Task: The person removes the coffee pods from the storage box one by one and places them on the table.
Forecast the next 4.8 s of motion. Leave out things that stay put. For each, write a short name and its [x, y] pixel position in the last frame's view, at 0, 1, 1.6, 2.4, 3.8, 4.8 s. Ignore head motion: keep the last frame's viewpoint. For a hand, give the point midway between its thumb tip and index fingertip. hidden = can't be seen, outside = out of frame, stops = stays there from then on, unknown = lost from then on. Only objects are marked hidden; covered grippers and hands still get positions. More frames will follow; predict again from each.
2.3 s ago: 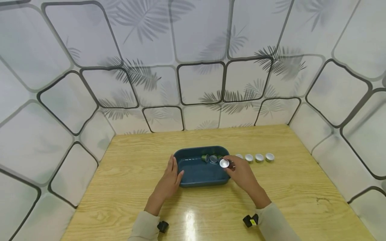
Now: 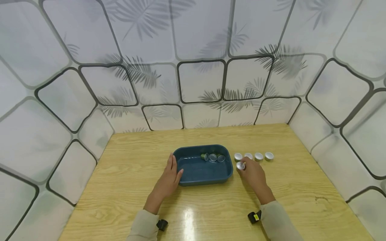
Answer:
right hand: [240, 166] [240, 168] [245, 167] [232, 157] [216, 161] [217, 162]

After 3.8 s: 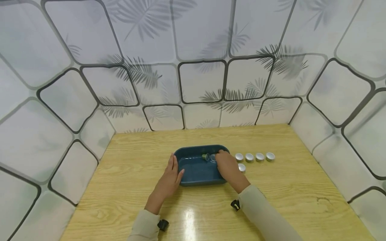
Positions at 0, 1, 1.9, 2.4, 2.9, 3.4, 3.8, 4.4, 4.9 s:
right hand: [217, 161] [218, 162] [217, 166] [214, 167] [214, 171] [212, 170] [211, 170] [209, 166] [210, 164]

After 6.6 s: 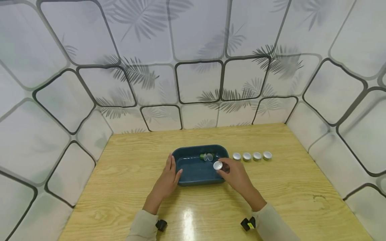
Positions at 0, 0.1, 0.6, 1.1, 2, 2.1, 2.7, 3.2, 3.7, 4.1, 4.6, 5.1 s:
coffee pod with silver lid: [218, 165] [219, 166] [224, 165] [229, 165] [239, 165] [240, 165] [245, 165] [248, 165] stops
right hand: [217, 167] [218, 167] [223, 166] [229, 166] [238, 166] [239, 166] [244, 166] [247, 167] stops

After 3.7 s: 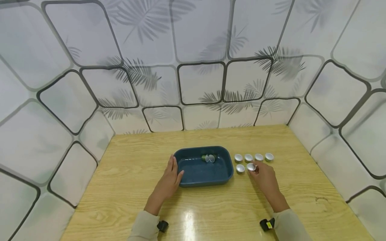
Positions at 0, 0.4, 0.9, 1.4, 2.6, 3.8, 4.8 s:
right hand: [249, 168] [250, 169] [250, 169] [249, 170] [257, 169] [232, 164] [216, 161]

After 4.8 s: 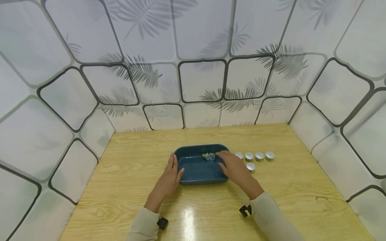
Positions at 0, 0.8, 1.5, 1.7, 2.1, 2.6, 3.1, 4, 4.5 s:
right hand: [216, 159] [212, 158] [209, 158] [209, 159] [211, 159] [213, 163] [212, 165] [210, 164] [209, 163]

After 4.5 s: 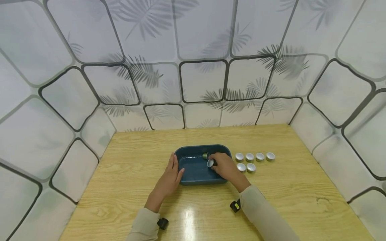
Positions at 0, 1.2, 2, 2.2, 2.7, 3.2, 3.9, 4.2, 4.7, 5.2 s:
coffee pod with silver lid: [210, 163] [214, 164] [220, 161] [223, 162] [227, 164] [232, 165] [238, 168] [242, 169] [249, 170] [257, 168]
right hand: [210, 163] [213, 165] [219, 162] [222, 162] [226, 164] [231, 165] [237, 166] [241, 168] [247, 169] [255, 168]

